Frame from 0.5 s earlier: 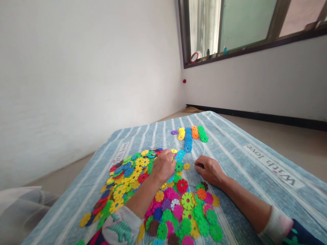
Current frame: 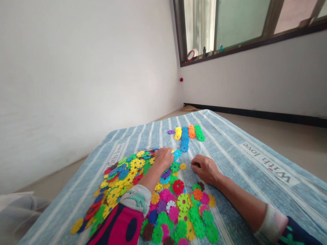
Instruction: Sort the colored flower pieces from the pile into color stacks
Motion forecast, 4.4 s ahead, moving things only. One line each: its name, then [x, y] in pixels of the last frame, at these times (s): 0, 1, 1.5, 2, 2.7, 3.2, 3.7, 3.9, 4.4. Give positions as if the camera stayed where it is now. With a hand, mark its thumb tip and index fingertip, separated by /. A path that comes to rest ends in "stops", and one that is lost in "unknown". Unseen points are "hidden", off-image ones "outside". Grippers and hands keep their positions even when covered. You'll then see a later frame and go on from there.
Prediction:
yellow plastic flower piece: [165, 152] [157, 152] [156, 162] [156, 164] [155, 153] [172, 141] [178, 136] stops
left hand: [173, 155]/[171, 155] [154, 152]/[156, 155] [154, 163]/[157, 163] [157, 166]/[155, 169] [152, 154]/[153, 159] [169, 141]/[169, 146] [179, 138]/[177, 136] stops

